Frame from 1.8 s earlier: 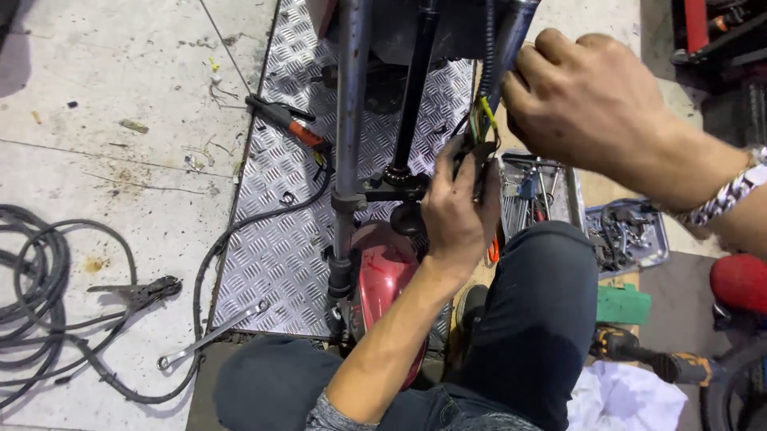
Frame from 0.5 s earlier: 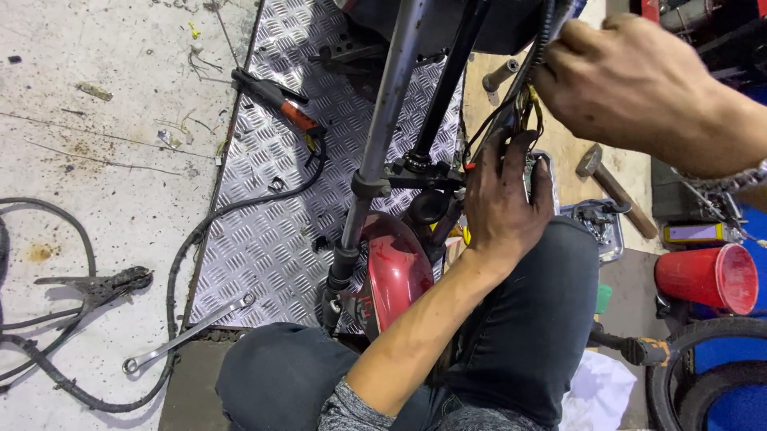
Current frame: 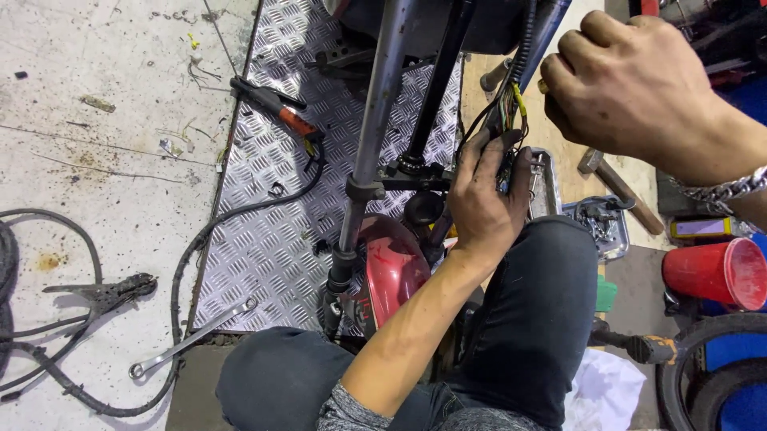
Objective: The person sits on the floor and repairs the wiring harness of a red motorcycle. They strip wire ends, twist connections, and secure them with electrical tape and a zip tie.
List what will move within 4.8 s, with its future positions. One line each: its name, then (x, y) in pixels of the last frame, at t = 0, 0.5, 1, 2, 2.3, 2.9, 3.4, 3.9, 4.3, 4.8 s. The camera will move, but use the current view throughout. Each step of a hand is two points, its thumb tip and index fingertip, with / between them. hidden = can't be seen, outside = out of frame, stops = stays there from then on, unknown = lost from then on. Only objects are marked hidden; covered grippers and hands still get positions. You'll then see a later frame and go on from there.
multicolored wiring harness: (508, 122) (510, 122) (505, 118) (509, 133) (489, 144) (489, 144) (479, 135) (468, 129) (465, 137) (471, 141)
black electrical tape roll: hidden hidden hidden hidden hidden hidden hidden hidden (534, 156) (485, 195)
small lighter: (543, 86) (547, 100) (554, 100) (555, 212) (465, 261) (451, 270) stops
left hand: (528, 155)/(513, 135) (526, 153)/(515, 132) (524, 148)/(511, 133) (514, 149)/(496, 150) (513, 146)/(506, 160) (508, 143)/(497, 129) (510, 160)/(490, 130) (488, 150)/(478, 116) (479, 150)/(458, 122) (476, 154)/(472, 133)
right hand: (551, 77)/(576, 80) (547, 97)/(572, 96) (551, 103)/(579, 89) (548, 225)/(539, 220) (460, 273)/(460, 261) (436, 220)/(440, 224) (434, 225)/(436, 229) (473, 211)/(463, 208) (512, 192)/(487, 131) (499, 158)/(511, 173)

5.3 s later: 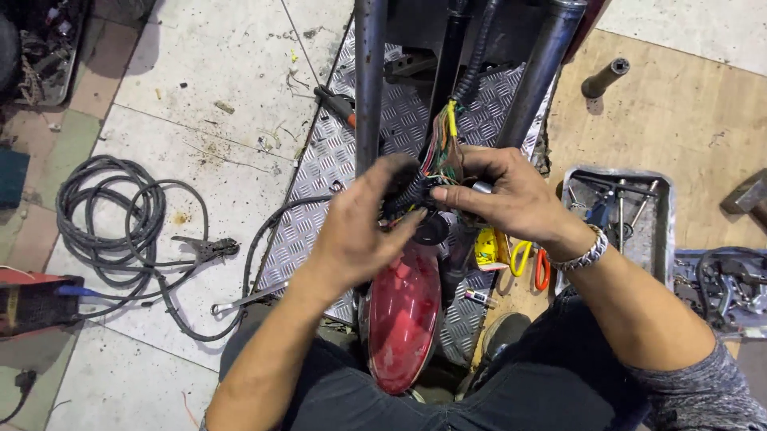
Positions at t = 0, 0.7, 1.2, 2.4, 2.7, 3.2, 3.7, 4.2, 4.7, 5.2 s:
multicolored wiring harness: (434, 177) (415, 169) (419, 173) (415, 174) (408, 169) (401, 176) (416, 178) (413, 180) (419, 177) (412, 176)
left hand: (422, 212)/(410, 159) (386, 185)/(382, 180) (396, 202)/(403, 190) (407, 229)/(392, 187) (377, 228)/(359, 214) (337, 233)/(330, 220) (389, 273)/(392, 267) (380, 260)/(364, 259) (372, 260)/(357, 261) (366, 220)/(349, 201)
right hand: (432, 193)/(446, 200) (405, 192)/(432, 201) (400, 195)/(425, 198) (386, 202)/(388, 174) (380, 210)/(377, 180) (367, 216)/(384, 212) (379, 198)/(393, 201) (387, 198)/(385, 192) (380, 209)/(394, 204) (391, 214)/(400, 212)

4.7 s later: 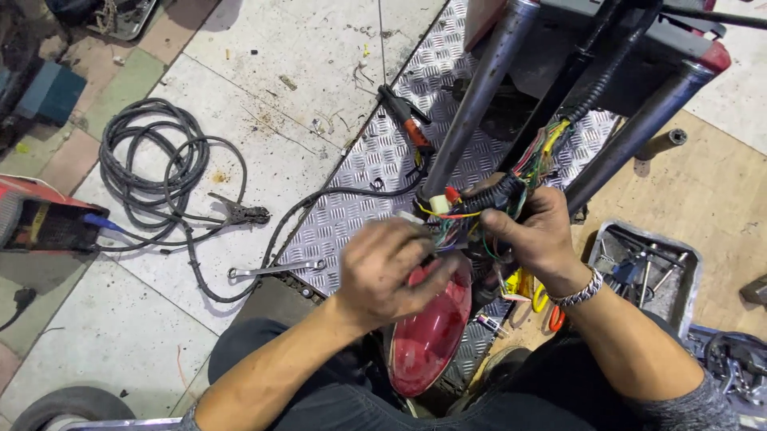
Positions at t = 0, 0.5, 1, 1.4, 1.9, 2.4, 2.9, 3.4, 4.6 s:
multicolored wiring harness: (506, 189) (501, 187) (515, 185) (506, 184) (509, 190) (508, 188) (516, 186) (517, 183) (506, 165)
black electrical tape roll: hidden hidden hidden hidden hidden hidden (512, 243) hidden (568, 272)
left hand: (447, 256)/(433, 253) (456, 216)/(445, 195) (461, 214)/(463, 204) (473, 232)/(457, 205) (475, 225)/(454, 201) (476, 220)/(456, 197) (475, 225)/(471, 206) (468, 221)/(464, 191) (547, 304)/(541, 253)
right hand: (468, 210)/(480, 208) (470, 217)/(477, 217) (462, 209)/(478, 212) (463, 211)/(488, 216) (485, 228)/(492, 231) (492, 212)/(502, 234) (493, 217)/(539, 234) (485, 211)/(514, 232) (602, 248)/(632, 180)

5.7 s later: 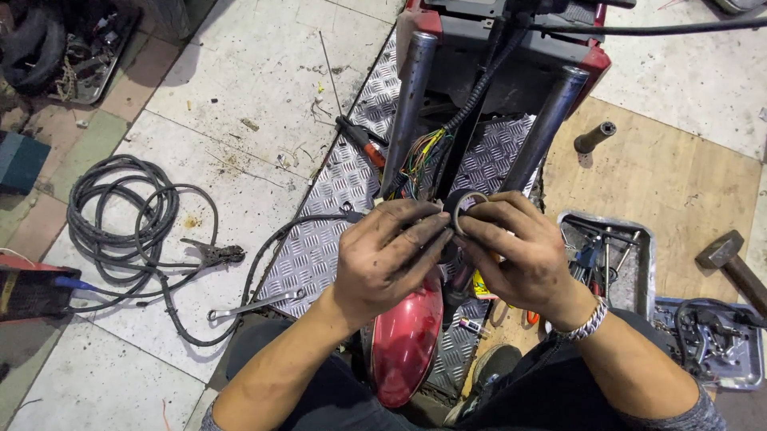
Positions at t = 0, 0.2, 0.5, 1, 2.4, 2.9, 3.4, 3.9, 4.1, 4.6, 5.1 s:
multicolored wiring harness: (419, 174) (419, 174) (419, 174) (419, 174) (383, 180) (406, 193) (407, 193) (405, 191) (406, 191) (390, 195) (372, 189)
black electrical tape roll: (470, 212) (461, 209) (452, 218) (449, 209) (414, 232) (434, 226) (441, 223) (447, 217) (450, 216) (441, 213) (416, 249)
left hand: (447, 237)/(449, 226) (440, 228)/(441, 222) (430, 231)/(425, 226) (428, 219)/(426, 215) (384, 218)/(369, 192) (398, 229)/(403, 207) (411, 236)/(410, 214) (384, 219)/(404, 214) (386, 223)/(405, 205) (397, 241)/(393, 213) (379, 230)/(379, 208)
right hand: (459, 236)/(456, 224) (461, 228)/(449, 221) (449, 242)/(444, 233) (446, 237)/(449, 215) (397, 245)/(401, 237) (421, 223)/(421, 228) (414, 223)/(429, 225) (407, 222)/(430, 218) (413, 229)/(435, 223) (403, 212)/(426, 211) (442, 250)/(420, 266)

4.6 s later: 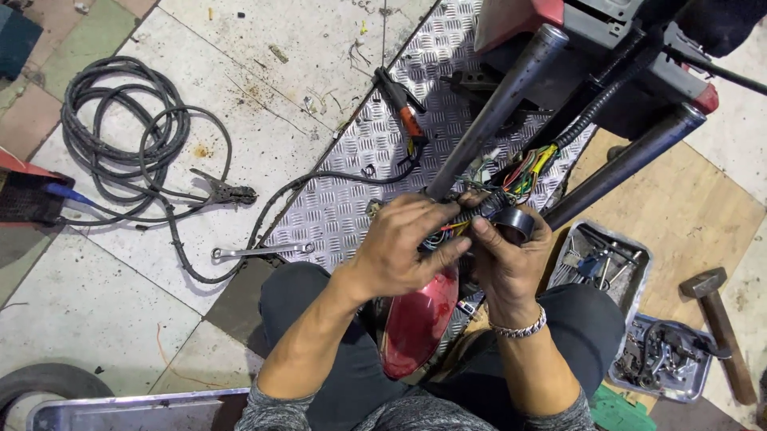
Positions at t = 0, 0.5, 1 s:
black electrical tape roll: (513, 224) (475, 251) (470, 245)
left hand: (465, 244)/(464, 213) (453, 231)/(453, 206) (448, 236)/(447, 226)
right hand: (472, 213)/(496, 217) (507, 261)/(473, 268) (486, 252)/(469, 274)

